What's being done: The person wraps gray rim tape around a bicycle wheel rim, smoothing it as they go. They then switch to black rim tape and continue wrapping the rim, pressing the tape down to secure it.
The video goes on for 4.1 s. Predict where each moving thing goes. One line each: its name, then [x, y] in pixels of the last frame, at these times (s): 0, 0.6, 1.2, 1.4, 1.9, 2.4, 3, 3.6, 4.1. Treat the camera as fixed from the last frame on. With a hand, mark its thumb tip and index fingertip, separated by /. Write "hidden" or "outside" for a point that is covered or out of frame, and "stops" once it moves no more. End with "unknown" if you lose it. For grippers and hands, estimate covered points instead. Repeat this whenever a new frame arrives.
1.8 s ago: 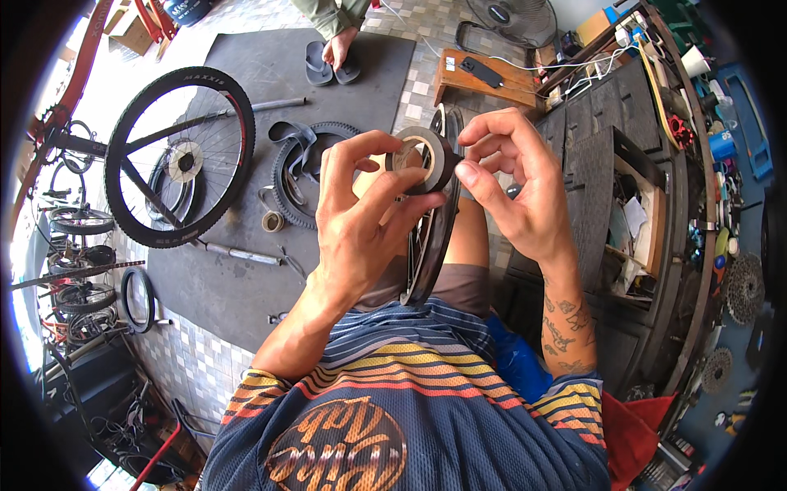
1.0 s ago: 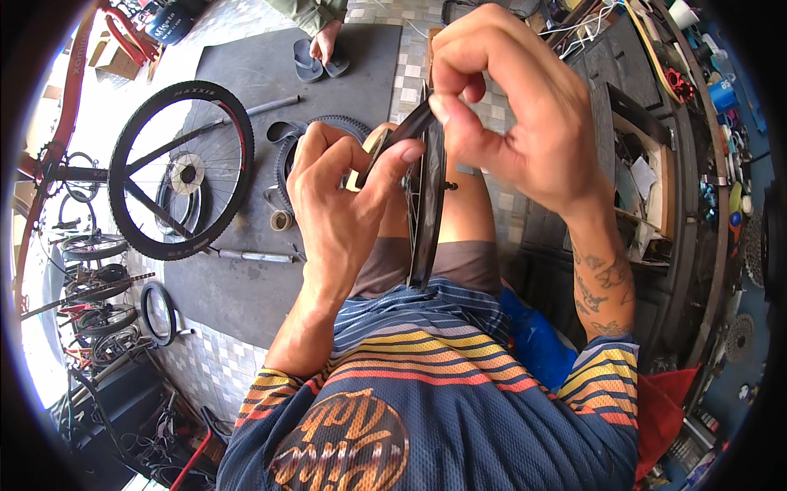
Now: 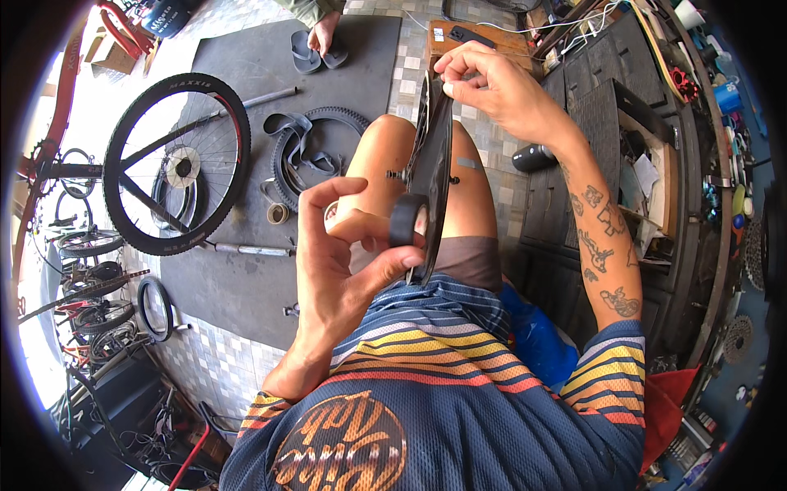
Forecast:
black rim tape roll: [408, 221] [442, 222] [437, 230] [438, 231] [445, 234] [444, 236] [446, 237] [447, 240] [435, 245]
left hand: [419, 248]/[395, 211] [418, 223]/[448, 199] [409, 224]/[435, 193] [420, 223]/[440, 194] [417, 226]/[441, 198] [425, 229]/[442, 202] [429, 230]/[440, 205] [428, 231]/[442, 205] [420, 241]/[443, 209]
right hand: [444, 88]/[453, 88] [441, 87]/[448, 85] [438, 93]/[451, 93] [438, 92]/[450, 93] [442, 93]/[450, 88] [438, 103]/[450, 84] [434, 90]/[440, 92] [460, 131]/[448, 96] [436, 205]/[450, 135]

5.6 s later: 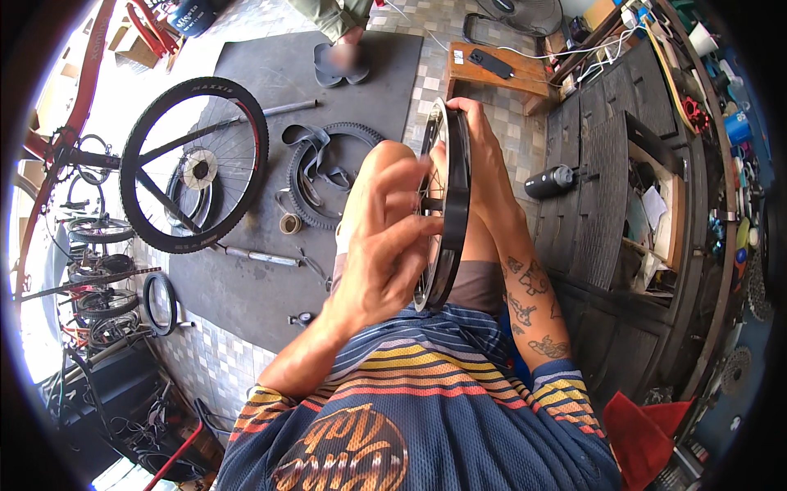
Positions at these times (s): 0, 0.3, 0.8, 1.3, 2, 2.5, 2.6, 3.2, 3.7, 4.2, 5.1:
black rim tape roll: [454, 218] [464, 189] [439, 230] [438, 232] [421, 290] [419, 298] [420, 298] [420, 296] [420, 294] [420, 291] [425, 189]
small bicycle wheel without tire: [444, 201] [439, 201] [435, 191] [427, 189] [424, 192] [428, 191] [429, 190] [430, 191] [430, 191] [431, 191] [423, 191]
left hand: [428, 235]/[441, 219] [429, 215]/[448, 201] [443, 260]/[414, 214] [415, 233]/[454, 214] [421, 282]/[434, 261] [431, 294]/[431, 259] [430, 295]/[432, 259] [425, 293]/[423, 257] [428, 290]/[423, 256] [425, 289]/[422, 255] [414, 182]/[421, 154]
right hand: [436, 141]/[452, 101] [434, 143]/[447, 99] [425, 125]/[441, 90] [422, 124]/[437, 91] [419, 126]/[423, 102] [420, 127]/[427, 97] [421, 129]/[425, 100] [423, 128]/[424, 103] [422, 125]/[436, 88] [420, 125]/[434, 85] [424, 247]/[422, 206]

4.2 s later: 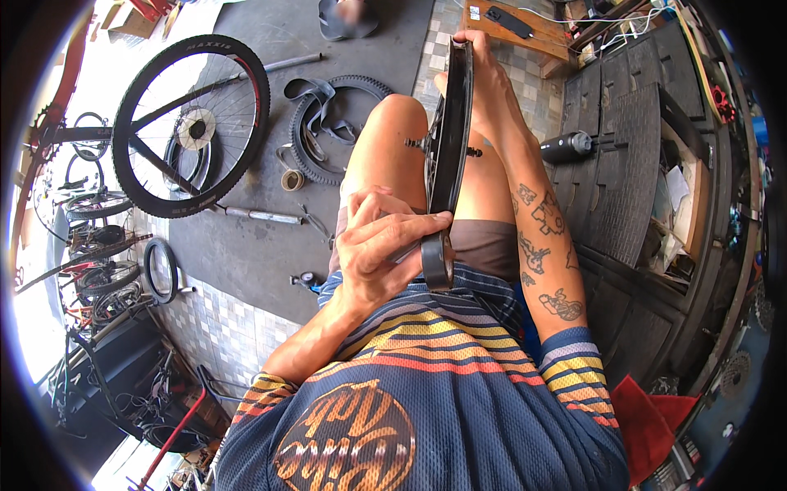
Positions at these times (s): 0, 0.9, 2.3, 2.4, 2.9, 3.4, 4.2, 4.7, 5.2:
black rim tape roll: [437, 260] [446, 144] [443, 155] [442, 193] [442, 229] [436, 284] [442, 291] [443, 284] [442, 282]
small bicycle wheel without tire: [449, 149] [441, 147] [437, 160] [439, 153] [440, 155] stops
left hand: [442, 257]/[441, 219] [433, 136]/[443, 105] [432, 156]/[474, 116] [450, 198]/[468, 154] [442, 226]/[455, 189] [442, 275]/[457, 251] [442, 277]/[454, 251] [434, 274]/[451, 247] [449, 273]/[451, 243]
right hand: [438, 77]/[455, 36] [439, 210]/[437, 165] [448, 80]/[443, 59] [454, 80]/[449, 59] [459, 78]/[452, 60] [463, 74]/[456, 57] stops

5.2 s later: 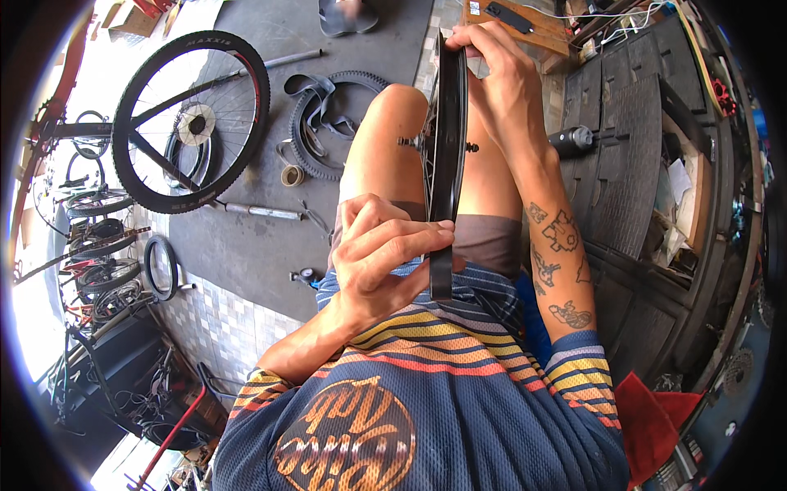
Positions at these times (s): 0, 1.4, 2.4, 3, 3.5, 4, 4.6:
black rim tape roll: [440, 273] [480, 109] [462, 57] [452, 158] [436, 174] [421, 244] [424, 273]
left hand: [448, 263]/[450, 232] [473, 90]/[467, 68] [463, 54]/[472, 16] [459, 155]/[464, 111] [432, 161]/[437, 128] [425, 237]/[436, 187] [426, 256]/[436, 223]
right hand: [464, 61]/[453, 45] [443, 127]/[465, 80] [472, 62]/[472, 40] [473, 67]/[473, 45] [463, 63]/[465, 41] [466, 62]/[465, 42] [460, 58]/[463, 40]

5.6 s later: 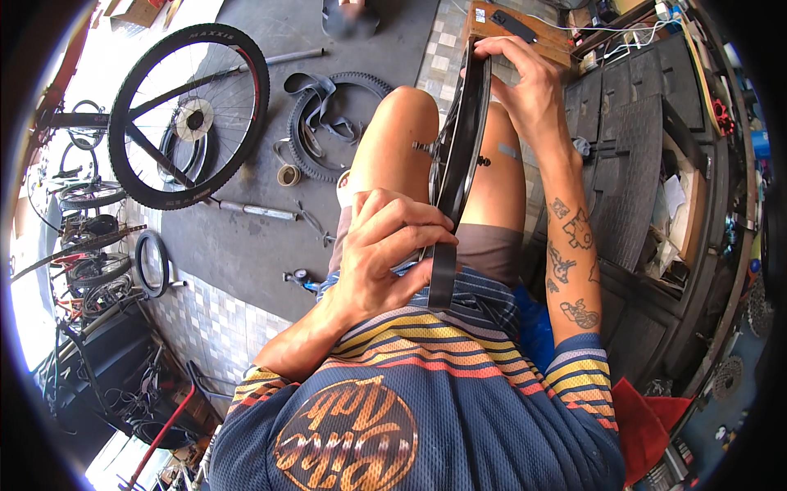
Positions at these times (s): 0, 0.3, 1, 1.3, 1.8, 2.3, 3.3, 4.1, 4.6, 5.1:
black rim tape roll: [441, 277] [443, 274] [448, 268] [447, 255] [479, 103] [481, 107] [467, 243] [451, 336] [449, 322] [448, 313]
left hand: [440, 264]/[446, 240] [439, 264]/[448, 239] [439, 261]/[450, 234] [441, 248]/[447, 221] [465, 91]/[461, 79] [455, 95]/[496, 62] [466, 237]/[487, 197] [461, 331]/[467, 291] [463, 321]/[460, 279] [459, 312]/[456, 275]
right hand: [471, 72]/[480, 52] [472, 72]/[480, 52] [471, 180]/[482, 131] [434, 201]/[447, 149] [425, 149]/[474, 75] [446, 152]/[465, 61] [448, 140]/[488, 71] [443, 136]/[481, 67] stops

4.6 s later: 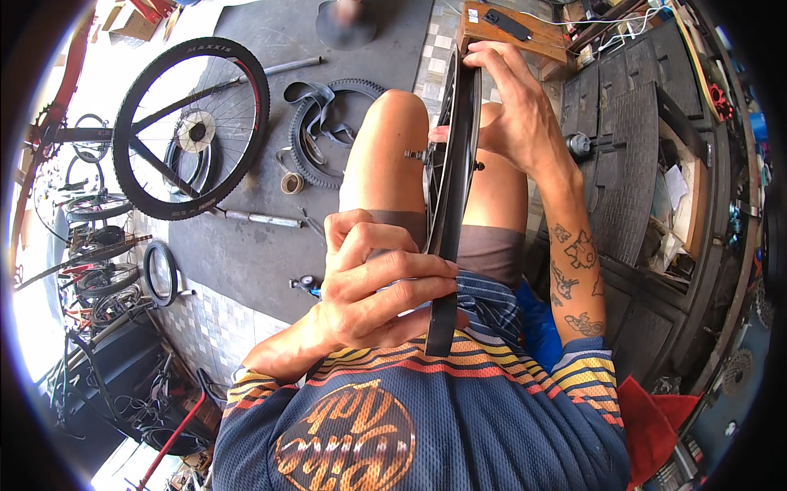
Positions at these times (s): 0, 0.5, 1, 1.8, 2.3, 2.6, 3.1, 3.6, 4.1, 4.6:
black rim tape roll: [441, 323] [441, 314] [437, 303] [442, 302] [448, 284] [454, 157] [471, 57] [479, 62] [492, 82] [459, 165]
small bicycle wheel without tire: [453, 161] [454, 161] [453, 159] [453, 166] [452, 157] [443, 148] [453, 163] [459, 163] [466, 164] [458, 166]
left hand: [457, 321]/[450, 279] [453, 313]/[447, 275] [448, 301]/[445, 265] [448, 299]/[447, 269] [438, 281]/[446, 252] [451, 138]/[443, 116] [483, 58]/[461, 62] [480, 63]/[473, 44] [477, 84]/[509, 59] [470, 159]/[483, 121]
right hand: [435, 133]/[470, 64] [436, 132]/[470, 64] [435, 132]/[467, 64] [437, 138]/[470, 62] [439, 229]/[455, 169] [431, 181]/[453, 96] [487, 105]/[503, 44] [478, 75]/[476, 49] [482, 76]/[482, 49] [456, 77]/[480, 58]

